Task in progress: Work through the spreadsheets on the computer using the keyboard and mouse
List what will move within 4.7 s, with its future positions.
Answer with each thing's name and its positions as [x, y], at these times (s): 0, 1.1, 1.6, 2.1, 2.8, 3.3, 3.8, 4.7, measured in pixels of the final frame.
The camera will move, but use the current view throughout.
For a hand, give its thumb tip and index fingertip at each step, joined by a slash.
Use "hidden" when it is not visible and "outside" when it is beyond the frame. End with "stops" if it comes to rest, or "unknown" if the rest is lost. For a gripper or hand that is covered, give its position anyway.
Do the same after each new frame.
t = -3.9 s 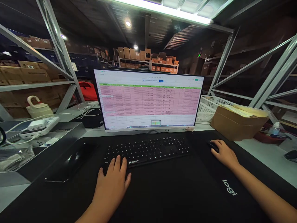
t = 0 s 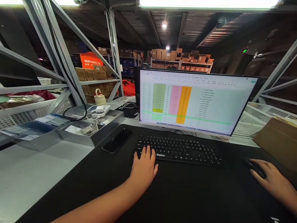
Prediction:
black computer mouse: [256, 168] [255, 169] [251, 163] [259, 166] [259, 166] [255, 168] [258, 169] [257, 169]
right hand: [251, 170]/[248, 160] [251, 169]/[248, 161] [253, 168]/[253, 158] [217, 156]/[213, 147] [215, 154]/[211, 150] [248, 168]/[249, 158] [251, 170]/[249, 161] [249, 169]/[248, 158]

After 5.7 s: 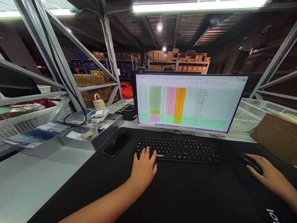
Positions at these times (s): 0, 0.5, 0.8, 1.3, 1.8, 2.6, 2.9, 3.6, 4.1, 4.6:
left hand: [154, 163]/[156, 151] [154, 163]/[156, 151] [155, 163]/[156, 151] [155, 164]/[156, 151] [155, 164]/[156, 151] [155, 164]/[156, 151] [155, 164]/[156, 151] [155, 160]/[148, 145] [157, 160]/[152, 148] [155, 160]/[153, 148]

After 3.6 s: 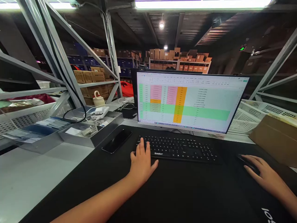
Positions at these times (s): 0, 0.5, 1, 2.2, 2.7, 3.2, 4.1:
right hand: [245, 166]/[242, 156] [244, 167]/[241, 156] [245, 163]/[244, 156] [245, 164]/[244, 156] [248, 165]/[246, 156] [249, 165]/[248, 156] [248, 166]/[245, 157]

